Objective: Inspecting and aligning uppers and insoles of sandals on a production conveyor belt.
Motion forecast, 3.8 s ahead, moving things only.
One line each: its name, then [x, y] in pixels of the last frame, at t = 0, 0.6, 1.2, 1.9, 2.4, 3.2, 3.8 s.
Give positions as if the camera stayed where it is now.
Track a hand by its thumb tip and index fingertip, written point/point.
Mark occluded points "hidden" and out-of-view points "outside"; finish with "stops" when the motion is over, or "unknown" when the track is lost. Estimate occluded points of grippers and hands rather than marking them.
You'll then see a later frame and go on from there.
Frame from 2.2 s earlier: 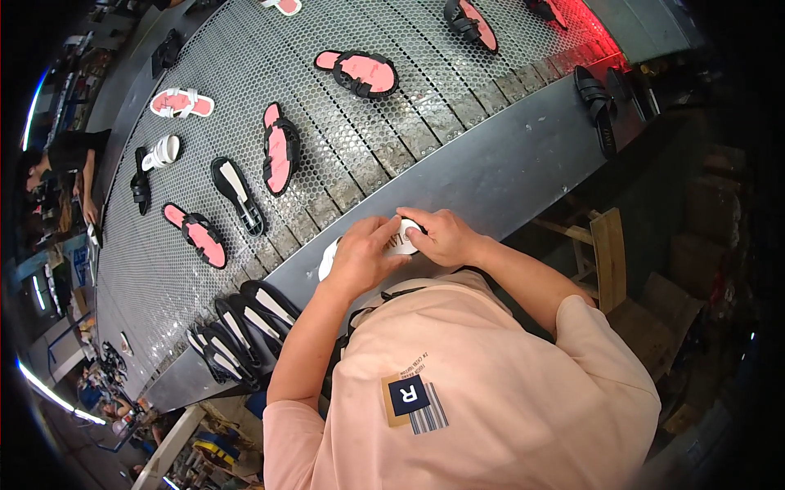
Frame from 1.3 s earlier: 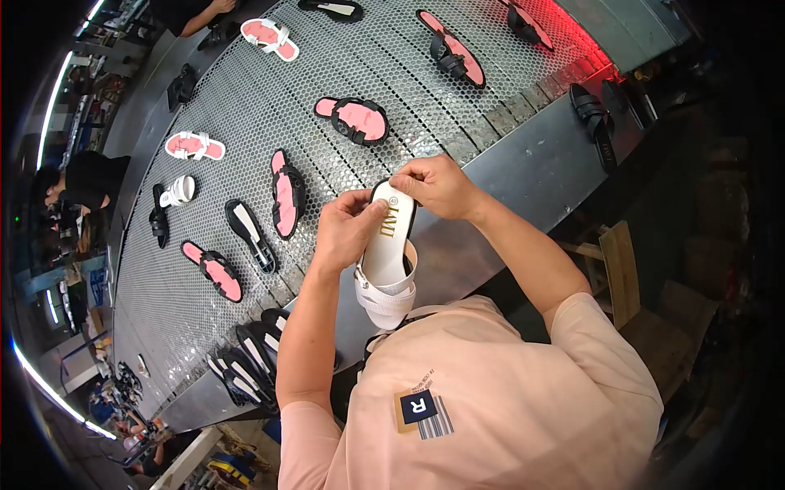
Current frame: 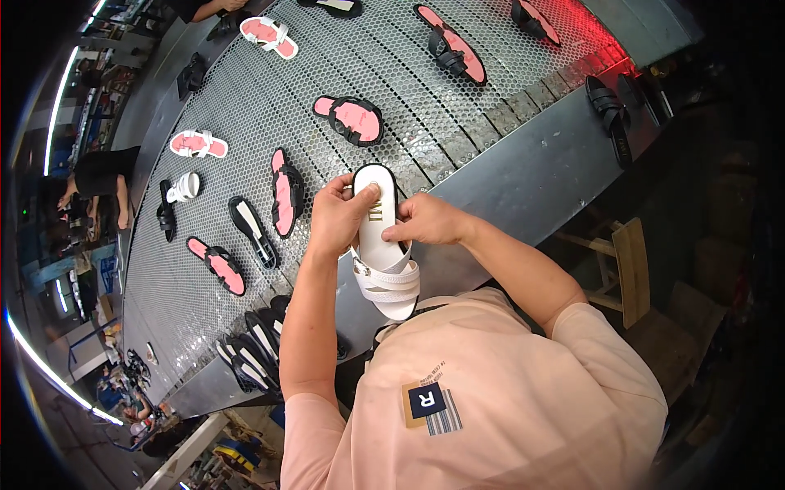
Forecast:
white strappy sandal: [381, 243] [403, 229] [430, 224] [438, 206] [357, 180] [238, 118] [238, 118]
black sandal upper with pink underside: [217, 266] [217, 266] [217, 266] [217, 266] [217, 266] [216, 264] [209, 292]
left hand: [375, 187]/[365, 179] [360, 234]/[369, 222] [412, 243]/[411, 243] [444, 261]/[441, 243] [371, 217]/[369, 204] [253, 268]/[227, 290] [215, 318]/[228, 296]
right hand: [389, 234]/[390, 235] [407, 214]/[402, 217] [427, 216]/[419, 214] [438, 191]/[430, 191] [461, 210]/[455, 214] [455, 232]/[456, 228] [346, 273]/[336, 244]

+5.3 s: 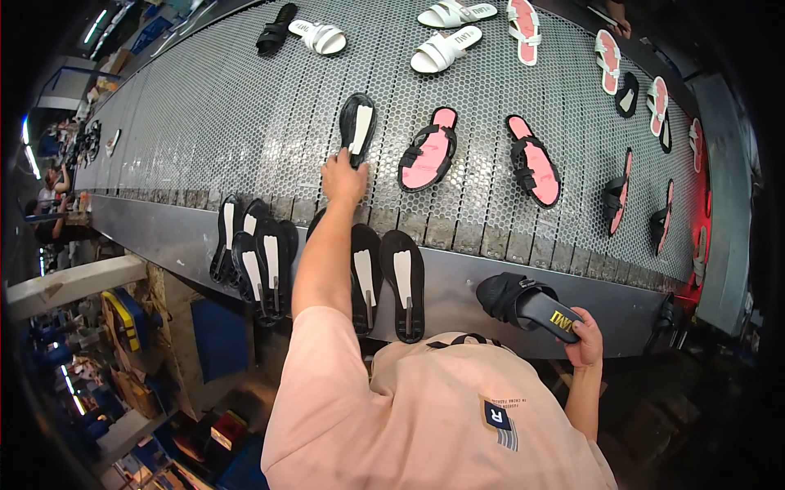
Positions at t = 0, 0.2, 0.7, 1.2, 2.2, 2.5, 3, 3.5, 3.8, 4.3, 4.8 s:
black sandal upper with pink underside: [527, 306] [527, 303] [528, 301] [541, 307] [561, 317] [568, 320] [601, 320] [633, 338] [649, 338] [660, 341] [660, 341]
black sole with white strip: [356, 130] [335, 148] [286, 226] [302, 238] [280, 231] hidden hidden hidden hidden hidden hidden
black sandal upper with pink underside: [428, 151] [428, 151] [428, 151] [428, 151] [428, 151] [425, 145] [436, 183] [540, 276] [548, 277] [567, 269] [566, 262]
left hand: [369, 168]/[342, 149] [333, 172]/[338, 169] [263, 256]/[299, 232] [293, 266]/[310, 248] [302, 228]/[274, 220] [408, 186]/[401, 152] [400, 217]/[402, 211] [505, 302]/[507, 295] [521, 318]/[522, 300] [547, 314]/[548, 295] [549, 306]/[550, 288]
right hand: [575, 322]/[572, 308] [576, 317]/[572, 303] [580, 303]/[573, 291] [574, 323]/[571, 306] [568, 342]/[568, 343] [566, 345]/[569, 333] [581, 342]/[596, 327] [610, 355]/[628, 351] [621, 345]/[646, 335] [600, 250]/[620, 230] [602, 223]/[616, 205]

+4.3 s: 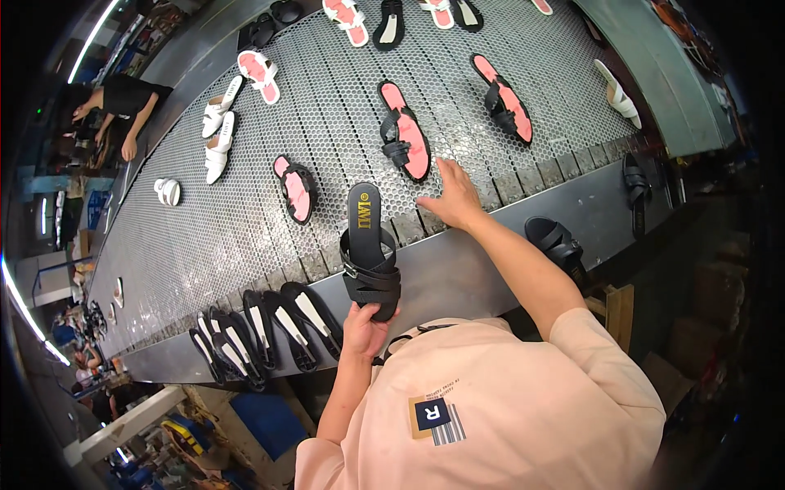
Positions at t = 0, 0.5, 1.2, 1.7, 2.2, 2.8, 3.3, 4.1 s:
black sandal upper with pink underside: [369, 252] [362, 247] [398, 235] [422, 238] [375, 228] [367, 238] [271, 297] [208, 295]
black sandal upper with pink underside: [404, 131] [405, 125] [443, 215] hidden hidden hidden [295, 272] [237, 276]
black sandal upper with pink underside: [502, 99] [502, 99] [502, 99] [502, 99] [493, 93] [340, 250] hidden hidden
black sandal upper with pink underside: [294, 189] [294, 189] [294, 189] [294, 189] [294, 189] [294, 189] [294, 189] [346, 149]
left hand: [375, 302]/[375, 283] [372, 295]/[372, 275] [402, 279]/[410, 261] [427, 287]/[426, 271] [398, 276]/[397, 259] [407, 291]/[404, 276] [336, 337]/[325, 327] [256, 319]/[250, 308]
right hand: [422, 199]/[442, 158] [418, 168]/[431, 134] [442, 253]/[432, 247] [444, 273]/[431, 261] [511, 128]/[512, 118] [408, 262]/[394, 255] [379, 266]/[376, 261] [394, 176]/[389, 173]

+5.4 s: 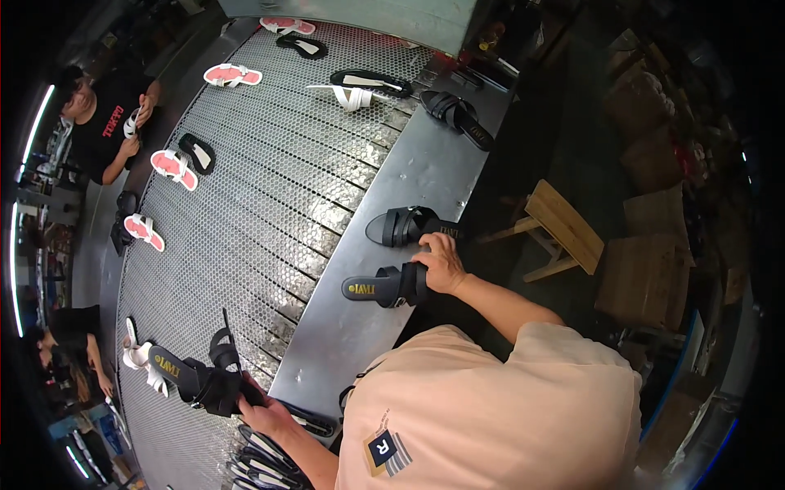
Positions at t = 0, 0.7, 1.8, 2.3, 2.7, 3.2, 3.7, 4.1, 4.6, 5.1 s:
black sandal upper with pink underside: [412, 228] [412, 228] [412, 228] [412, 228] [412, 228] [412, 228] [450, 225] [438, 225] [453, 222] [445, 132]
black sandal upper with pink underside: [196, 381] [200, 359] [249, 282] [261, 288] [270, 278] [265, 289] [260, 308] [262, 297] [268, 279] [291, 256]
black sandal upper with pink underside: [226, 354] [236, 327] [288, 270] [278, 260] [274, 254] [278, 266] [271, 279] [275, 267] [283, 250] [313, 229]
black sandal upper with pink underside: hidden hidden hidden hidden [234, 304] [235, 305] [226, 321] [226, 305] [234, 286] [286, 241]
black sandal upper with pink underside: [385, 287] [379, 250] [391, 235] [336, 269] [328, 265] [322, 281] [321, 294] [324, 284] [329, 270] [349, 241]
black strappy sandal upper: [456, 118] [456, 118] [456, 118] [456, 118] [456, 118] [456, 118] [456, 118] [456, 118] [456, 118] [466, 85]
left hand: [234, 394]/[231, 381] [237, 373]/[236, 360] [285, 317]/[278, 302] [307, 322]/[293, 312] [313, 315]/[307, 306] [302, 325]/[299, 316] [305, 341]/[303, 334] [303, 332]/[298, 323] [310, 315]/[302, 307] [347, 272]/[331, 273]
right hand: [421, 266]/[417, 262] [423, 229]/[420, 225] [425, 240]/[424, 236] [346, 284]/[341, 284] [322, 307]/[327, 311] [417, 187]/[416, 163] [430, 204]/[432, 178] [463, 203]/[457, 194] [476, 199]/[487, 196] [467, 98]/[472, 101]

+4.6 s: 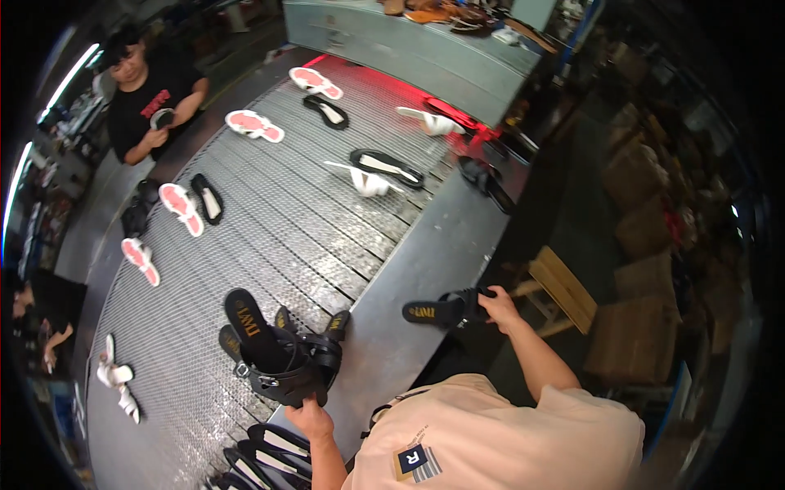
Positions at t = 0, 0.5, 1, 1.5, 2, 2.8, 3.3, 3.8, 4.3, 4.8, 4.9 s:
black sandal upper with pink underside: [449, 310] [460, 210] [489, 201] [596, 289] [604, 314] [638, 322] [655, 289] [663, 248] [649, 212] [658, 157] [655, 144]
black sandal upper with pink underside: [270, 349] [299, 338] [345, 317] [488, 248] [597, 263] [628, 271] [635, 248] [637, 212] [623, 193] [626, 152] [622, 145]
black sandal upper with pink underside: [287, 325] [322, 314] [367, 288] hidden hidden hidden hidden hidden hidden hidden hidden
black sandal upper with pink underside: [238, 354] [294, 329] [373, 291] [453, 249] [589, 251] [624, 259] [631, 237] [631, 206] [619, 189] hidden hidden
black sandal upper with pink underside: [328, 347] [360, 314] [407, 292] [528, 259] [593, 283] [634, 300] [639, 272] [644, 232] hidden hidden hidden
black strappy sandal upper: [486, 183] [492, 159] [506, 173] hidden hidden hidden hidden hidden hidden [655, 156] [652, 144]
left hand: [307, 390]/[300, 381] [351, 360]/[335, 358] [400, 338]/[388, 334] [515, 299]/[511, 293] [601, 304]/[600, 305] [628, 295]/[628, 293] [636, 270]/[633, 266] [641, 224]/[638, 229] [629, 203]/[625, 207] [631, 161]/[626, 164] [626, 152]/[622, 154]
right hand: [475, 293]/[485, 289] [479, 189]/[482, 192] [514, 180]/[509, 181] [620, 282]/[609, 279] [618, 327]/[611, 324] [644, 339]/[639, 339] [660, 306]/[655, 306] [668, 259]/[664, 257] [656, 223]/[651, 223] [661, 169]/[657, 167] [658, 158]/[654, 155]

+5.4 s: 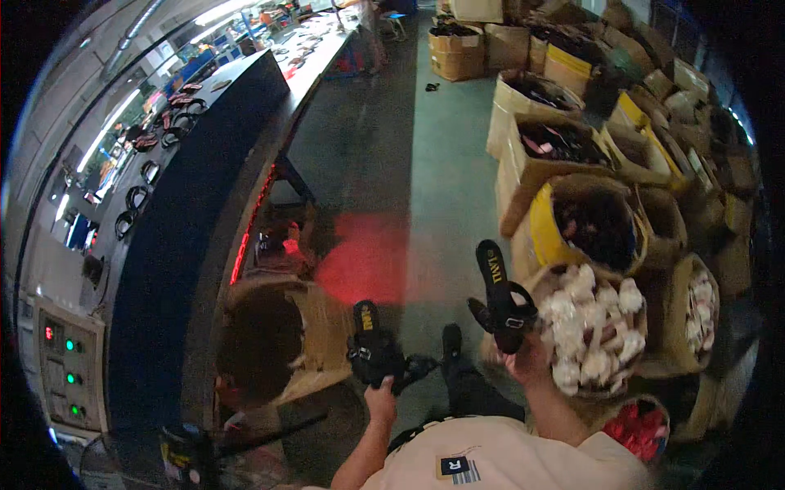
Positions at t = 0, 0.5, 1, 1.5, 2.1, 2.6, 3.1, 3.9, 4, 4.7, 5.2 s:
black sandal upper with pink underside: [504, 298] [435, 152] [308, 41] [224, 53] [235, 53] [236, 61] stops
black sandal upper with pink underside: [372, 345] [303, 207] [176, 118] [186, 75] [187, 82] [185, 89] [185, 82] [194, 89] [198, 89] [214, 74] [208, 67]
black sandal upper with pink underside: hidden hidden [204, 98] hidden hidden [199, 89] [197, 79] hidden hidden hidden [174, 84]
black sandal upper with pink underside: hidden hidden hidden [170, 86] hidden hidden hidden hidden hidden [195, 92] [208, 87]
black sandal upper with pink underside: [415, 367] [350, 202] [227, 83] [211, 68] [214, 71] [213, 74] [216, 69] [222, 70] [222, 69] [224, 63] hidden
black strappy sandal upper: [482, 315] [416, 163] [290, 61] [260, 55] [236, 52] stops
left hand: [389, 373]/[388, 372] [327, 241]/[323, 238] [222, 126]/[212, 120] [210, 89]/[203, 85] [202, 88]/[198, 89] [201, 94]/[197, 95] [202, 85]/[197, 86] [204, 95]/[201, 97] [205, 93]/[201, 97] [226, 87]/[226, 91] [188, 88]/[188, 94]
right hand: [533, 328]/[515, 321] [455, 159]/[443, 162] [317, 44]/[313, 47] [238, 50]/[234, 52] [243, 43]/[243, 49] [235, 56]/[239, 55] [219, 82]/[217, 89] [229, 78]/[231, 76] [229, 76]/[231, 74] [228, 75]/[223, 84] [213, 68]/[209, 68]

